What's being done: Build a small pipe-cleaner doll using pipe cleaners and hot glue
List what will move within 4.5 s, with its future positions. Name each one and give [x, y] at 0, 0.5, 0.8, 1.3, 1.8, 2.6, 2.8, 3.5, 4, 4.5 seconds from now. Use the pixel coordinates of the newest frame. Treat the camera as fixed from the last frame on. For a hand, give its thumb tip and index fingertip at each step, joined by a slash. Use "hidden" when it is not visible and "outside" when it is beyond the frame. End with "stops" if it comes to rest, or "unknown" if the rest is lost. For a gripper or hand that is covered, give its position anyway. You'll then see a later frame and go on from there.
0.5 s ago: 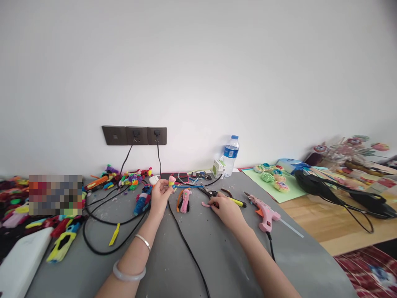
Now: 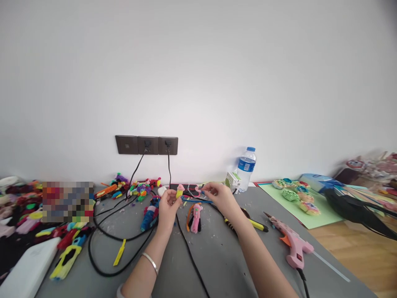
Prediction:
short pink pipe-cleaner piece: [199, 189] [193, 183] [187, 184] [185, 184] [183, 186] stops
right hand: [205, 191]/[202, 193] [196, 182]/[200, 186] [194, 184]/[195, 184] [192, 185]/[192, 187] [188, 188]/[190, 189] [189, 189]/[191, 189] [188, 188]/[190, 187] [189, 190]/[189, 192] stops

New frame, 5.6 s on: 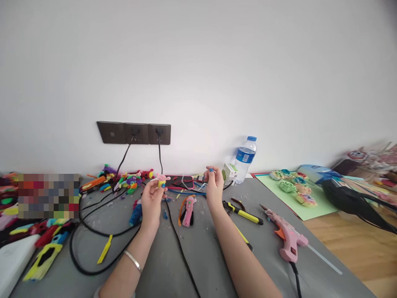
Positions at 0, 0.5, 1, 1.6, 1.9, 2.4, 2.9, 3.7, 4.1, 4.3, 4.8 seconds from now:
yellow and pink pipe-cleaner doll: [161, 181] [169, 183] [168, 183] [168, 184] [162, 183] [170, 185] stops
left hand: [165, 184]/[161, 182] [171, 187]/[167, 184] [171, 187]/[167, 184] [171, 186]/[167, 185] [165, 184]/[161, 185] [173, 188]/[169, 186] stops

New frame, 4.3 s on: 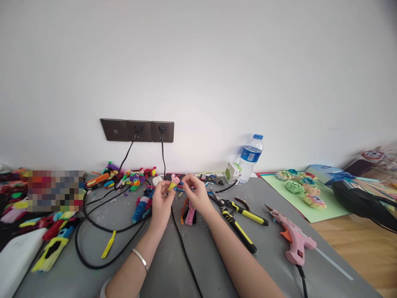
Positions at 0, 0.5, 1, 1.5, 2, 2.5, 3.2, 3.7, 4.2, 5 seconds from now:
left hand: [175, 186]/[172, 184] [175, 186]/[171, 184] [175, 187]/[171, 184] [175, 187]/[171, 184] [176, 187]/[171, 185] [176, 187]/[171, 186] [176, 187]/[171, 187] [171, 185]/[167, 184] [171, 193]/[171, 185] [96, 168]/[96, 171]
right hand: [183, 183]/[183, 186] [184, 183]/[184, 186] [184, 184]/[183, 187] [184, 184]/[183, 186] [183, 184]/[184, 187] [183, 184]/[183, 187] [183, 184]/[183, 187] [173, 190]/[173, 187] [177, 187]/[176, 185] [181, 182]/[179, 181]

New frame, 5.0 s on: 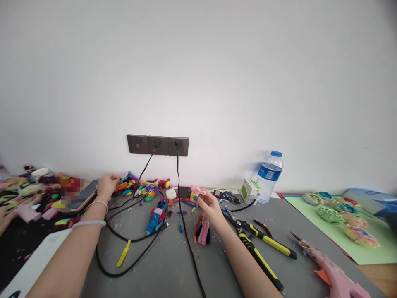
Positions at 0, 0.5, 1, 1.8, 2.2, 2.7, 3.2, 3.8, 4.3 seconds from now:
yellow and pink pipe-cleaner doll: [195, 194] [201, 190] [231, 181] [194, 195] [193, 194] [191, 195] [187, 192] [192, 194] [192, 195]
orange pipe cleaner: [119, 180] [72, 130] [193, 188] [194, 213] stops
left hand: [118, 176]/[117, 178] [69, 146]/[63, 143] [186, 194]/[187, 187] [190, 194]/[192, 194] [193, 200]/[193, 197] [191, 198]/[189, 196] [188, 197]/[185, 195] [191, 200]/[189, 198] [191, 200]/[189, 198]
right hand: [195, 195]/[193, 195] [201, 191]/[200, 192] [229, 183]/[228, 181] [194, 196]/[192, 195] [194, 195]/[195, 195] [192, 197]/[192, 198] [198, 193]/[198, 192] [199, 192]/[200, 196] [200, 193]/[201, 196]

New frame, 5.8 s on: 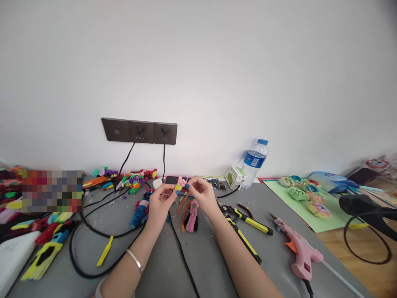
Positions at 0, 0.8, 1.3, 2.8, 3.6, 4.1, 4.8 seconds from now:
yellow and pink pipe-cleaner doll: [179, 185] [179, 186] [177, 183] [199, 172] [180, 185] [175, 188] [172, 184]
blue pipe-cleaner doll: [140, 212] [140, 212] [140, 212] [136, 189] [130, 210] stops
left hand: [178, 191]/[176, 189] [177, 192]/[176, 188] [175, 189]/[173, 185] [137, 190]/[142, 184] [168, 192]/[169, 190] [174, 193]/[174, 190] [174, 187]/[176, 185]
right hand: [187, 184]/[189, 188] [187, 185]/[189, 188] [186, 186]/[187, 185] [196, 177]/[196, 177] [180, 191]/[176, 188] [177, 193]/[172, 192] [179, 191]/[179, 187]

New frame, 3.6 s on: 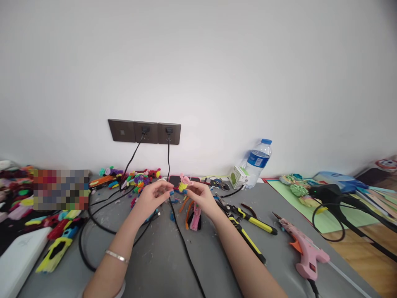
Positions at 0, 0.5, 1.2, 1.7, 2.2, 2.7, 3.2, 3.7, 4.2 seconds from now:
pink hot glue gun: [305, 247] [305, 247] [305, 247] [305, 247] [305, 247] [305, 247] [305, 245] [331, 228] [216, 193]
yellow and pink pipe-cleaner doll: [184, 184] [179, 187] [177, 183] [167, 176] [174, 177] [181, 185] [189, 188] [178, 189] [172, 187]
left hand: [172, 191]/[174, 189] [179, 191]/[178, 188] [178, 186]/[180, 184] [168, 181]/[169, 179] [173, 182]/[168, 183] [179, 191]/[175, 189] [190, 196]/[188, 191] [179, 196]/[177, 192] [174, 192]/[174, 188]
right hand: [184, 190]/[180, 187] [181, 192]/[176, 191] [183, 190]/[183, 186] [198, 180]/[195, 180] unknown

